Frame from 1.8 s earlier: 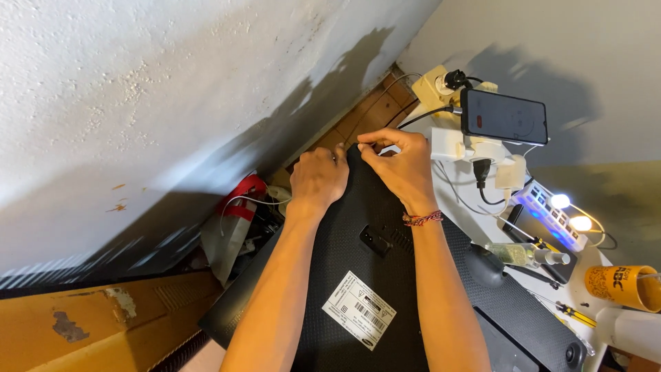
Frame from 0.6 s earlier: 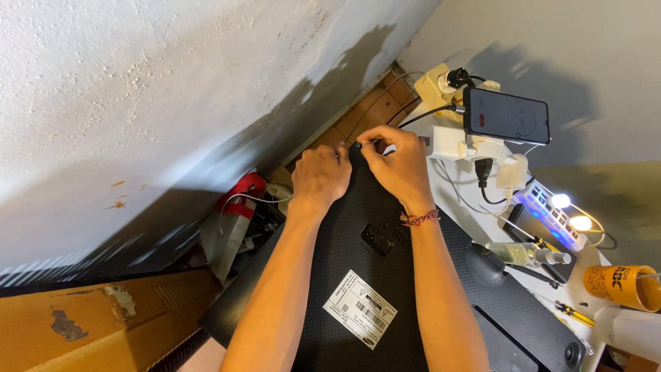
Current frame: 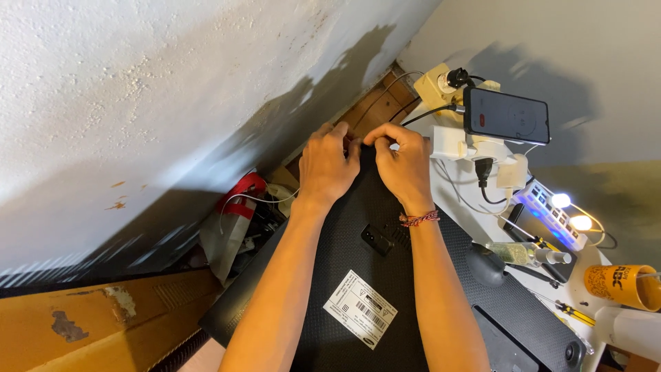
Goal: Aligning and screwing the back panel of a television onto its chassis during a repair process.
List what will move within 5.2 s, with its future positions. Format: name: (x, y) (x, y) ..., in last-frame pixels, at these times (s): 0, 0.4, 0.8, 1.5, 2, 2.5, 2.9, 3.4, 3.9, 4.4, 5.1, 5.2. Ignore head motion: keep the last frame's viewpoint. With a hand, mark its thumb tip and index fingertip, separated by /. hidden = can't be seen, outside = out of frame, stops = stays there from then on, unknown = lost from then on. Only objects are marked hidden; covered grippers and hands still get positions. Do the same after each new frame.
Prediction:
left hand: (356, 143)/(351, 144) (357, 144)/(352, 145) (356, 142)/(352, 146) (352, 146)/(353, 145) (357, 140)/(345, 147) (353, 145)/(342, 149) (362, 142)/(360, 132) (348, 149)/(359, 145) (551, 354)/(558, 354) (540, 345)/(541, 346) stops
right hand: (383, 143)/(360, 143) (383, 139)/(365, 139) (379, 139)/(366, 137) (378, 142)/(366, 141) (376, 141)/(364, 140) (378, 139)/(366, 137) (396, 178)/(388, 173) (525, 355)/(540, 341) (573, 365)/(587, 349) (583, 332)/(584, 316) (585, 331)/(582, 318) (579, 330)/(578, 316)

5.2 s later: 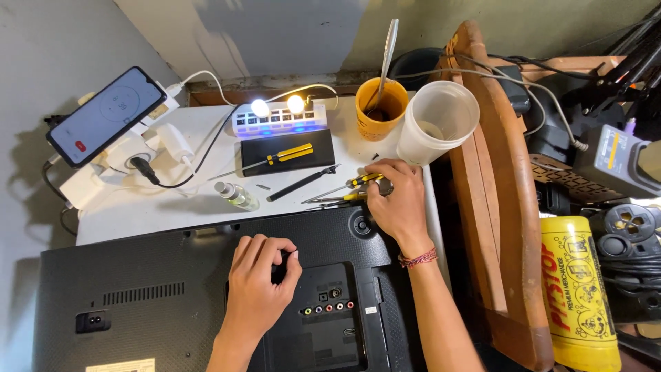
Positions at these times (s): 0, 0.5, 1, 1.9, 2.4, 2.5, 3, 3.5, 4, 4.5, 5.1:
yellow and black screwdriver: (357, 182) (358, 185) (353, 175) (189, 278) (78, 298) (82, 281) outside outside outside outside outside
left hand: (290, 252)/(291, 257) (289, 257)/(292, 260) (286, 263)/(285, 271) (84, 305)/(45, 307) (55, 297)/(18, 307) (44, 284)/(16, 301) (24, 281)/(34, 289) (12, 285)/(28, 290) (10, 289)/(24, 290) (26, 283)/(34, 289) (36, 277)/(38, 288)
right hand: (374, 184)/(364, 174) (376, 183)/(364, 173) (380, 183)/(366, 175) (197, 301)/(192, 288) (83, 307)/(77, 303) (89, 292)/(83, 289) outside outside outside outside outside

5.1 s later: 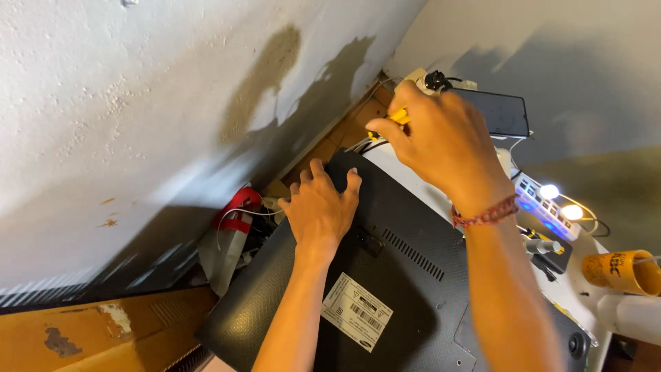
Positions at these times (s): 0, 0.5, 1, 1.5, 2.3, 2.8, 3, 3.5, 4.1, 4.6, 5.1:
yellow and black screwdriver: (384, 126) (368, 137) (360, 139) (351, 144) (362, 139) (370, 135) (360, 140) (359, 143) (366, 135) (361, 140) (369, 137)
right hand: (374, 125)/(400, 116) (377, 125)/(388, 129) (364, 117)/(376, 115) (354, 133)/(375, 120) (335, 121)/(385, 129) (377, 137)/(377, 123) (350, 130)/(386, 123) (351, 122)/(387, 124) (359, 140)/(369, 116) (361, 149)/(373, 130) (378, 141)/(383, 130)

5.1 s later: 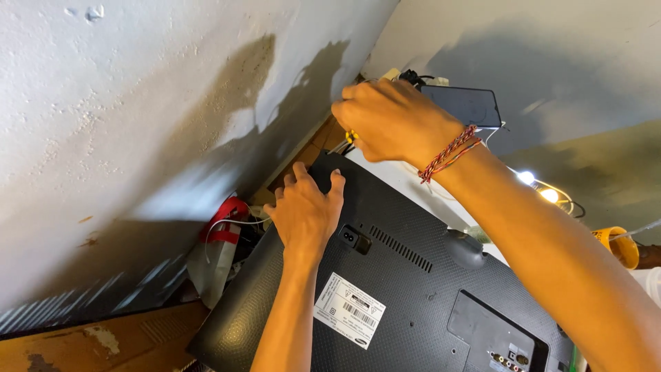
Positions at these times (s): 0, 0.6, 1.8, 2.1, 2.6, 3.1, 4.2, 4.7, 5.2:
yellow and black screwdriver: (350, 136) hidden hidden hidden (522, 285) (629, 338) (612, 330) (608, 328) (602, 325)
left hand: (333, 175)/(303, 172) (334, 174)/(303, 172) (337, 174)/(327, 165) (335, 167)/(318, 147) (468, 272)/(484, 282) (502, 298)/(507, 314) (556, 325)/(565, 338) (532, 275)/(529, 270) (537, 271)/(533, 268)
right hand: (359, 139)/(363, 129) (347, 140)/(357, 138) (333, 135)/(330, 126) (354, 145)/(358, 134) (526, 290)/(517, 288) (623, 321)/(621, 315) (607, 320)/(606, 315) (602, 316)/(607, 312) (593, 312)/(601, 310)

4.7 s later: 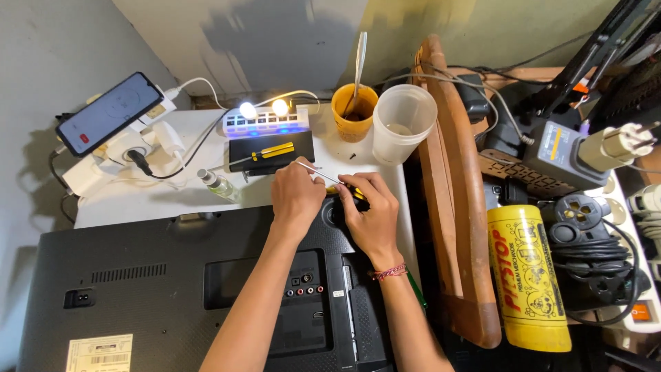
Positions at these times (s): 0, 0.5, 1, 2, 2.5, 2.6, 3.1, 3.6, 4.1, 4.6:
yellow and black screwdriver: (352, 190) (352, 189) (364, 187) (351, 196) (306, 244) (314, 236) (305, 243) (368, 196) (395, 186) (380, 197)
small black screw: hidden hidden (334, 157) hidden hidden (283, 239) (284, 247) hidden hidden hidden
left hand: (314, 181)/(313, 177) (308, 176)/(310, 174) (313, 176)/(313, 167) (331, 165)/(327, 159) (280, 241)/(277, 237) (284, 248)/(273, 241) (279, 251)/(276, 260) (272, 247)/(278, 234) (296, 248)/(297, 229) (297, 248)/(296, 228)
right hand: (340, 184)/(340, 178) (339, 184)/(340, 179) (353, 177)/(353, 173) (343, 182)/(337, 180) (280, 246)/(279, 241) (288, 241)/(286, 236) (286, 247)/(286, 244) (349, 190)/(350, 185) (375, 179)/(380, 175) (361, 198)/(366, 194)

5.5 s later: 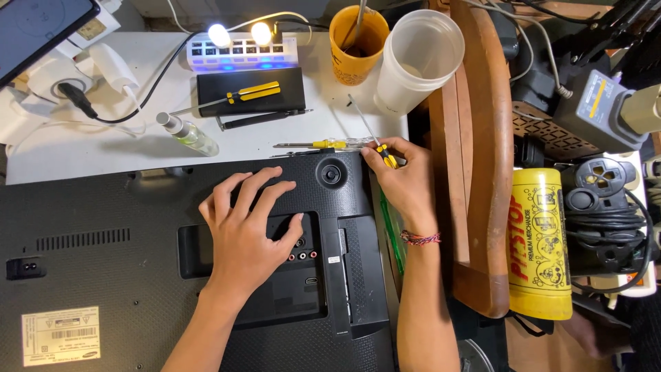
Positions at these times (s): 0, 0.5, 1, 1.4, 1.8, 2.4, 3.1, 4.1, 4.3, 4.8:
yellow and black screwdriver: (384, 153) (381, 165) (412, 172) (408, 170) (373, 135) (381, 130) (390, 127) (383, 129) (381, 126) (375, 128)
left hand: (294, 212)/(294, 189) (295, 215)/(292, 193) (291, 215)/(290, 194) (291, 216)/(291, 192) (293, 217)/(291, 193) (386, 156)/(375, 128) (387, 142)/(382, 98) (379, 147)/(391, 96) (384, 150)/(380, 81) (369, 141)/(380, 84)
right hand: (364, 151)/(366, 145) (366, 163)/(366, 147) (409, 180)/(400, 165) (406, 178)/(400, 166) (360, 142)/(370, 119) (362, 147)/(370, 125) (366, 131)/(369, 112) (365, 137)/(361, 123) (364, 129)/(356, 118) (372, 131)/(355, 115)

